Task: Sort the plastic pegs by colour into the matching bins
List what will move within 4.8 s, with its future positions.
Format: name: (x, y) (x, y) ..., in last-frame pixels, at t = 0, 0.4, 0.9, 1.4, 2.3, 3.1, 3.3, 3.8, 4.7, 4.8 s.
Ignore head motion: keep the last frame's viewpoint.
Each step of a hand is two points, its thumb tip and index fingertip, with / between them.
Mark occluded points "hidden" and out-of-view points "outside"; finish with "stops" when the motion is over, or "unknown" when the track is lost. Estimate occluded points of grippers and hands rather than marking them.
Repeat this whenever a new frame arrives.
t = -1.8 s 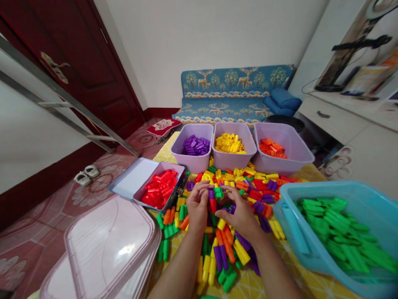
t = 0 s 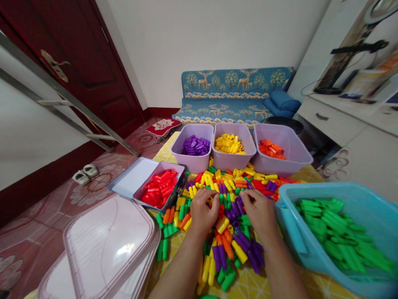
yellow plastic pegs: hidden hidden hidden hidden (227, 196) (214, 188) (222, 194) (234, 179) hidden hidden
left hand: (218, 196)/(221, 198) (222, 200)/(225, 199) (214, 193)/(218, 193) (214, 195)/(219, 193) (217, 196)/(219, 189) (209, 190)/(211, 186) (216, 193)/(220, 191) (210, 192)/(214, 189) (217, 202)/(222, 189) (219, 202)/(221, 189)
right hand: (243, 192)/(240, 196) (229, 213)/(224, 197) (228, 201)/(226, 203) (238, 188)/(238, 175) (230, 201)/(224, 191) (226, 196)/(224, 192) (222, 198)/(222, 185) (234, 186)/(233, 174) (234, 199)/(234, 189) (235, 200)/(235, 190)

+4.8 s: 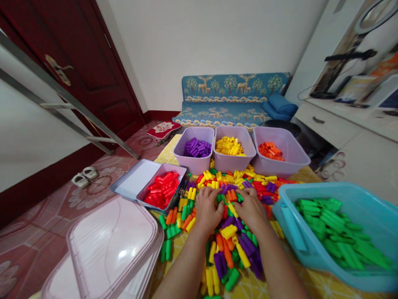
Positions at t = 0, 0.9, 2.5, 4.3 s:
green plastic pegs: (239, 198) (244, 183) (275, 176) hidden
left hand: (221, 203)/(223, 190) (219, 195)/(220, 191) (221, 196)/(223, 191) (257, 143)/(258, 146)
right hand: (237, 201)/(236, 191) (240, 187)/(238, 188) (271, 182)/(266, 182) unknown

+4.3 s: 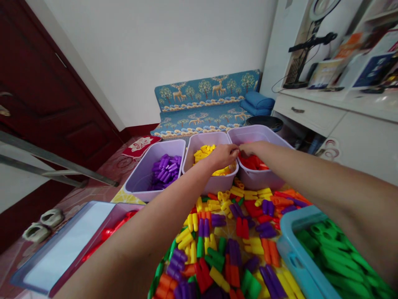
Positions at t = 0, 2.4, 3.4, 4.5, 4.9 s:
pile of mixed coloured pegs: (227, 257) (227, 257) (224, 280) (214, 245) (211, 262)
purple plastic peg: hidden hidden hidden (195, 267) (196, 275)
left hand: (238, 151)/(241, 153) (239, 153)/(241, 149) outside (196, 268)/(192, 225) (208, 273)/(206, 246)

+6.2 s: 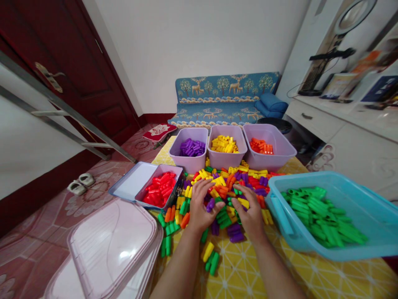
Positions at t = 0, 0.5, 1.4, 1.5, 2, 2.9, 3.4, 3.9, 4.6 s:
green plastic peg: (232, 200) (252, 196) (305, 186) hidden hidden hidden hidden hidden hidden
yellow plastic peg: hidden hidden hidden hidden hidden hidden hidden (229, 192) (227, 201)
left hand: (222, 201)/(215, 186) (209, 192)/(213, 189) (210, 193)/(214, 191) (210, 193)/(215, 190) (220, 205)/(224, 188) (212, 193)/(215, 191) (212, 194)/(218, 191) (218, 199)/(215, 183) (217, 195)/(220, 186)
right hand: (235, 198)/(235, 189) (225, 219)/(217, 216) (301, 196)/(288, 175) (268, 189)/(264, 176) (226, 202)/(222, 194) (233, 197)/(231, 189) (226, 201)/(227, 191) (237, 170)/(239, 162) (222, 200)/(220, 192)

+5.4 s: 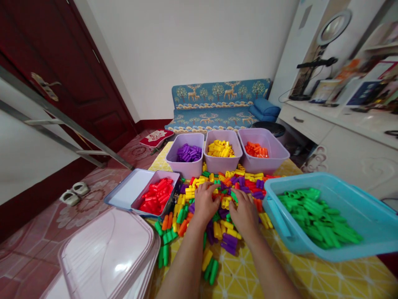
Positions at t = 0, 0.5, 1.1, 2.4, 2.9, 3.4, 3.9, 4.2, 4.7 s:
green plastic peg: (234, 197) (253, 179) hidden hidden hidden hidden hidden hidden hidden
yellow plastic pegs: hidden hidden hidden hidden (211, 187) (213, 193) (217, 192) (220, 189) (219, 194)
left hand: (219, 196)/(220, 185) (220, 196)/(221, 186) (219, 195)/(222, 189) (210, 188)/(213, 184) (205, 194)/(206, 184) (213, 194)/(218, 185) (215, 199)/(219, 183) (218, 190)/(220, 184) (212, 185)/(215, 194)
right hand: (232, 201)/(229, 189) (253, 186)/(255, 176) (227, 203)/(225, 191) (228, 175)/(231, 170) (218, 190)/(218, 179) (221, 195)/(218, 194) (222, 199)/(219, 183) (223, 192)/(222, 183) (219, 195)/(220, 186)

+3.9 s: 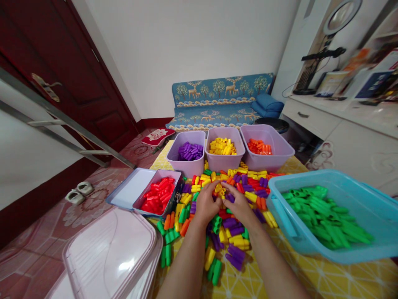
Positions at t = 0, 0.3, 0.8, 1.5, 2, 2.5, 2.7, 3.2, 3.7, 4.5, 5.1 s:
red plastic peg: hidden hidden hidden (195, 180) (197, 181) (198, 182) (199, 183) (211, 188) (214, 186) (162, 179) hidden
left hand: (218, 198)/(221, 182) (220, 189)/(222, 183) (213, 184)/(217, 193) (206, 184)/(209, 178) (209, 186)/(203, 175) (211, 191)/(205, 184) (213, 193)/(207, 185) (215, 191)/(218, 190) (215, 185)/(214, 180) (202, 180)/(201, 171) (215, 194)/(213, 181)
right hand: (225, 198)/(221, 182) (225, 191)/(224, 182) (221, 194)/(222, 185) (231, 169)/(233, 157) (225, 193)/(224, 186) (223, 195)/(223, 185) (223, 195)/(222, 187) (223, 195)/(223, 184) (225, 191)/(225, 183) (231, 190)/(230, 182) (224, 183)/(226, 176)

